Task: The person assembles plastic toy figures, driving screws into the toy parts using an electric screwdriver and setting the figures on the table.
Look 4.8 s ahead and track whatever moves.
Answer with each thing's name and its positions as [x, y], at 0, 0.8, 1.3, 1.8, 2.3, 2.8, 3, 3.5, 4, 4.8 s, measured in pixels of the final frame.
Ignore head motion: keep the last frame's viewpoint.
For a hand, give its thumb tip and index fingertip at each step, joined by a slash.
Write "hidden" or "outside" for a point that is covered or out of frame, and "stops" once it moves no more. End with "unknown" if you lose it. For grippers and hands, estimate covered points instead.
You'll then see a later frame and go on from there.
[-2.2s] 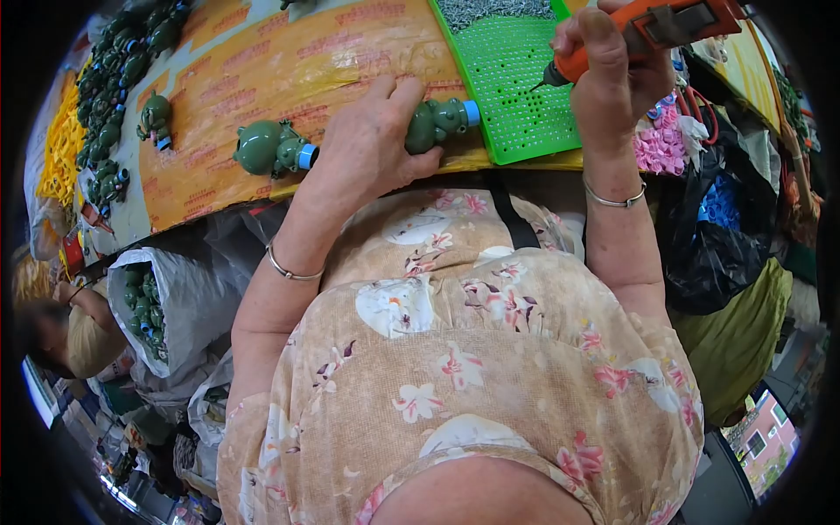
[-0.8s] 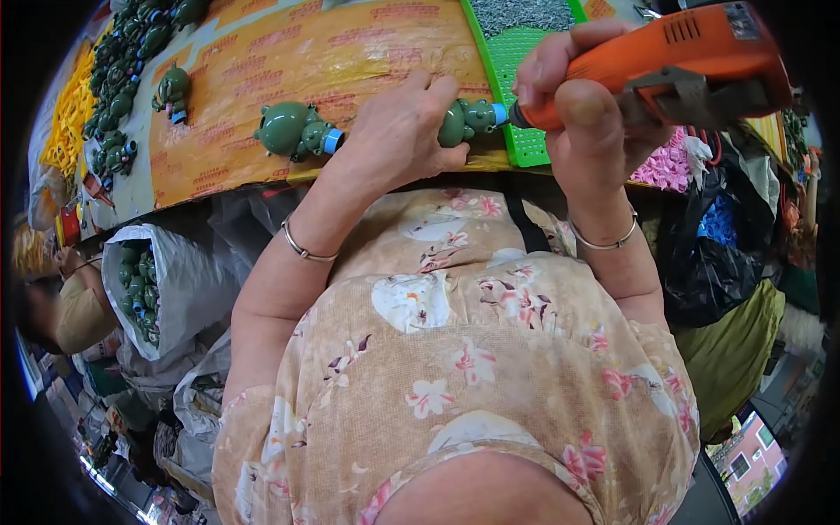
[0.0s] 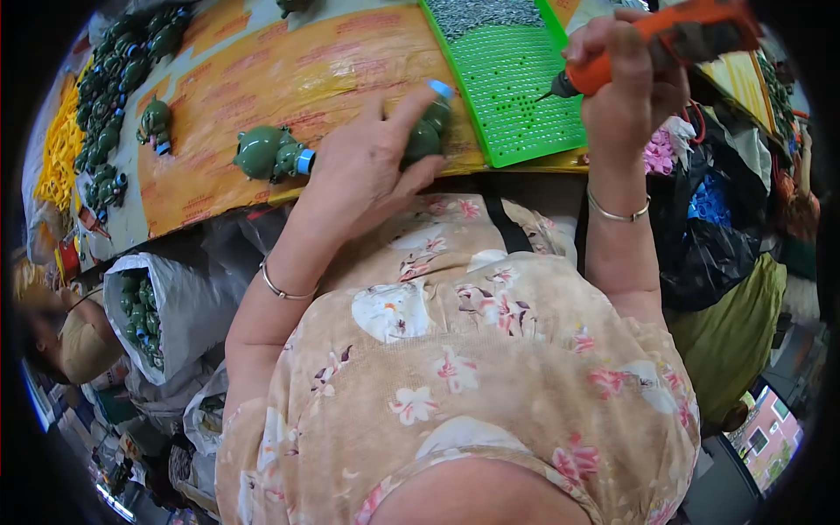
orange electric screwdriver: [656, 46] [647, 40] [646, 41] [656, 41] [609, 31] [559, 22] [642, 31] [633, 31] [666, 47] [641, 83]
left hand: [442, 161]/[418, 86] [438, 161]/[438, 98] [446, 158]/[435, 103] [443, 156]/[435, 100] [446, 150]/[430, 109] [444, 156]/[430, 109] [447, 155]/[427, 104] [445, 148]/[438, 100] [445, 148]/[436, 99] [463, 154]/[467, 138]
right hand: [632, 28]/[629, 11] [601, 22]/[606, 16] [593, 25]/[606, 14] [603, 21]/[607, 13] [584, 46]/outside [450, 44]/[476, 9] [544, 23]/outside [594, 12]/[597, 4] [627, 20]/[623, 1] [740, 208]/[613, 16]

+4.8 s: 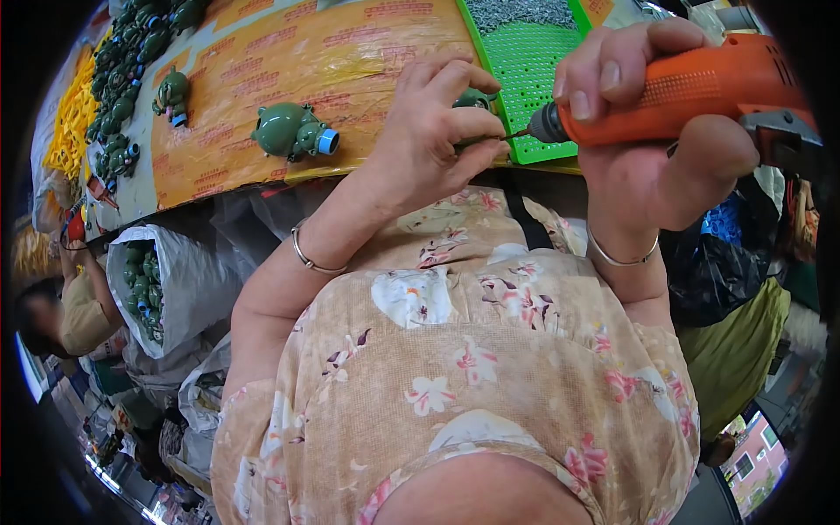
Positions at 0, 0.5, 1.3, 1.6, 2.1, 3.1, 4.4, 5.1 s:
orange electric screwdriver: [682, 96] [686, 107] [679, 97] [663, 67] [632, 59] [632, 80] [632, 87] [609, 71]
green toy figure with blue cap: [467, 112] [468, 117] [469, 122] [467, 118] [468, 118] [293, 142] hidden hidden
green toy figure with blue cap: [293, 133] [293, 133] [293, 133] [293, 133] [293, 133] [265, 128] hidden hidden
clear plastic bag: [253, 228] [253, 228] [253, 228] [253, 228] [253, 228] [253, 228] [251, 254] [257, 256]
left hand: [490, 147]/[496, 131] [494, 156]/[492, 141] [487, 151]/[486, 102] [473, 147]/[471, 93] [472, 148]/[472, 94] [308, 164]/[290, 110] [301, 223]/[301, 220] [225, 290]/[230, 289]
right hand: [762, 228]/[661, 28] [740, 217]/[653, 38] [690, 176]/[620, 37] [639, 100]/[616, 21] [509, 63]/[556, 31] [581, 88]/[587, 33] [625, 75]/[606, 40] [593, 59]/[578, 26]

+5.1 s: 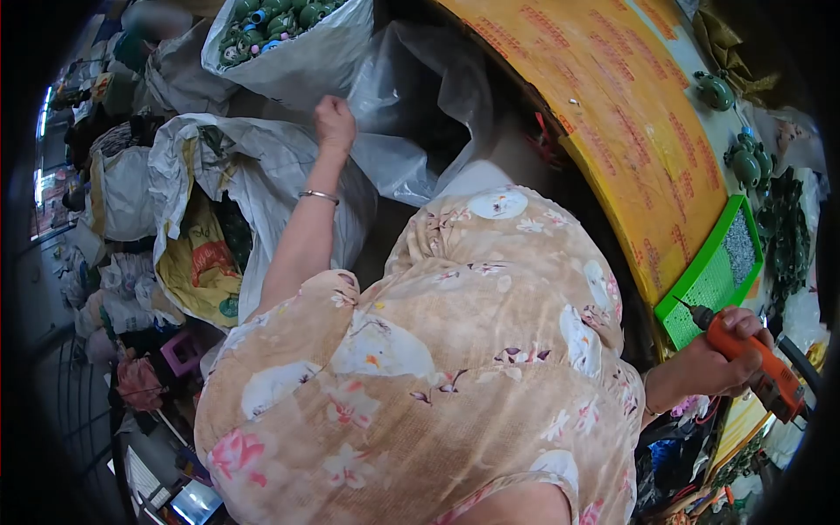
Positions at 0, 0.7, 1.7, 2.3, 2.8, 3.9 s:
orange electric screwdriver: [751, 358] [753, 346] [751, 339] [768, 360] [765, 372] [769, 365]
green toy figure with blue cap: [759, 157] [759, 157] [759, 157] [759, 157] [732, 161] [672, 243]
green toy figure with blue cap: [743, 165] [743, 165] [743, 165] [743, 165] [708, 154] [689, 140]
clear plastic bag: [413, 115] [389, 126] [406, 108] [651, 188] stops
left hand: [340, 97]/[341, 101] [474, 153]/[470, 150] [455, 149]/[448, 151] [759, 168]/[767, 142] [729, 165]/[748, 171] [661, 254]/[694, 241]
right hand: [758, 356]/[759, 326] [758, 342]/[759, 311] [749, 327]/[758, 307] [750, 333]/[758, 314] [745, 339]/[761, 332] [766, 337]/[768, 335]

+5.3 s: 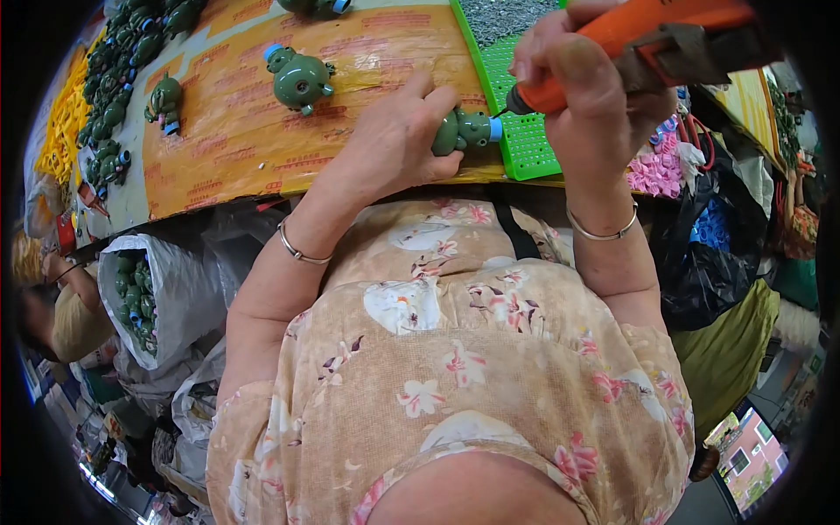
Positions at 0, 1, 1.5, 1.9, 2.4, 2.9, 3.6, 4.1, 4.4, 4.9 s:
orange electric screwdriver: [640, 47] [659, 45] [650, 47] [663, 52] [647, 81] [627, 74] [675, 68] [692, 82] [661, 70] [608, 56]
green toy figure with blue cap: [455, 131] [457, 130] [458, 131] [458, 130] [460, 129] [459, 129] [438, 134] [459, 133] stops
left hand: [447, 154]/[449, 107] [451, 159]/[447, 110] [450, 156]/[447, 108] [450, 155]/[448, 108] [453, 153]/[443, 114] [455, 154]/[441, 113] [441, 162]/[432, 87] [466, 163]/[454, 114] stops
right hand: [556, 49]/[597, 0] [607, 35]/[607, 6] [602, 31]/[611, 20] [606, 36]/[617, 26] [556, 60]/[570, 25] [538, 88]/[544, 46] [634, 46]/[636, 39] [661, 59]/[658, 39] [671, 81]/[640, 29] [490, 57]/[529, 23]

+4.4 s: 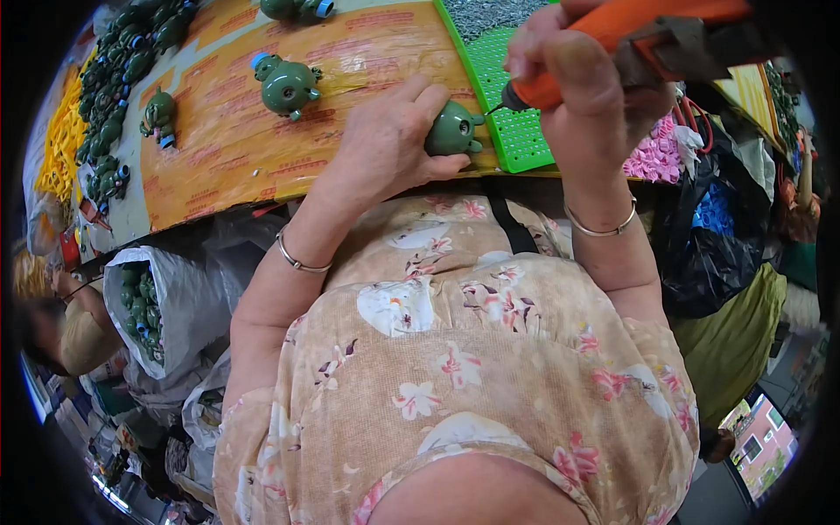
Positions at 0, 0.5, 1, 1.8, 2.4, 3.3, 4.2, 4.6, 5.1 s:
orange electric screwdriver: [643, 46] [588, 36] [654, 37] [679, 61] [621, 58] [659, 65] [651, 53] [645, 49] [641, 50]
green toy figure with blue cap: [446, 129] [448, 130] [447, 128] [449, 125] [451, 125] [403, 42] stops
green toy figure with blue cap: [286, 84] [286, 84] [286, 84] [286, 84] [286, 84] hidden [456, 133] stops
left hand: [455, 156]/[441, 111] [455, 158]/[443, 113] [451, 159]/[445, 108] [447, 156]/[452, 94] [452, 154]/[446, 107] [342, 53]/outside [462, 168]/[460, 101] [456, 163]/[459, 101] [455, 160]/[457, 106]
right hand: [654, 57]/[618, 6] [466, 48]/[503, 11] [629, 18]/[632, 1] [648, 40]/[645, 12] [489, 68]/[543, 22] [611, 69]/[602, 20] [598, 51]/[599, 29] [591, 47]/[593, 27] [674, 47]/[615, 5]

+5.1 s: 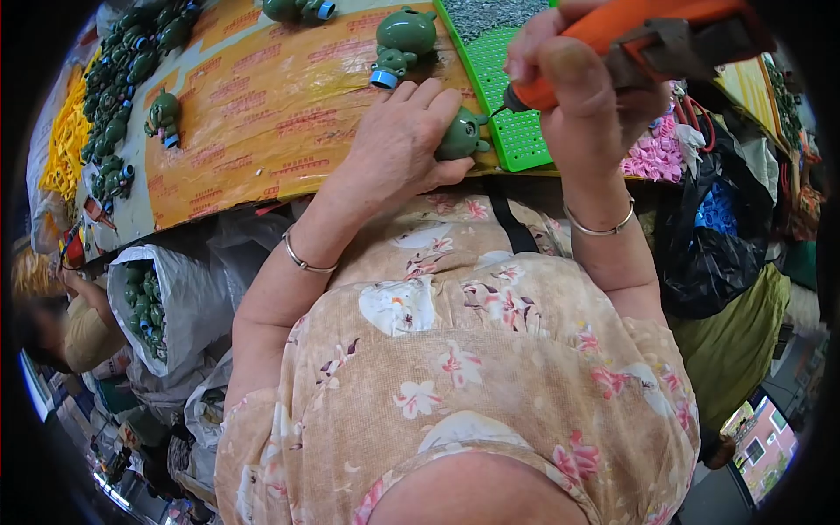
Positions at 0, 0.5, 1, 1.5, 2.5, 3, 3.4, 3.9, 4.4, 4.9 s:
orange electric screwdriver: [637, 46] [588, 34] [656, 52] [645, 61] [655, 81] [627, 78] [616, 70] [648, 48] [643, 54] [646, 64]
green toy figure with blue cap: [455, 133] [453, 134] [456, 134] [457, 133] [454, 135] [455, 134] [458, 135] [430, 126] [449, 146] [456, 144]
left hand: [455, 159]/[457, 106] [460, 160]/[452, 114] [459, 158]/[459, 102] [458, 157]/[458, 103] [460, 157]/[450, 113] [461, 156]/[449, 114] [462, 161]/[452, 114] [454, 115]/[406, 87] [435, 168]/[446, 105] [445, 163]/[450, 109]
right hand: [670, 41]/[610, 1] [474, 52]/[515, 8] [603, 33]/[616, 8] [590, 60]/[595, 37] [578, 67]/[616, 19] [563, 112]/[549, 45] [562, 40]/[525, 48] [600, 37]/[606, 20] [587, 45]/[599, 27] [687, 88]/[612, 6]

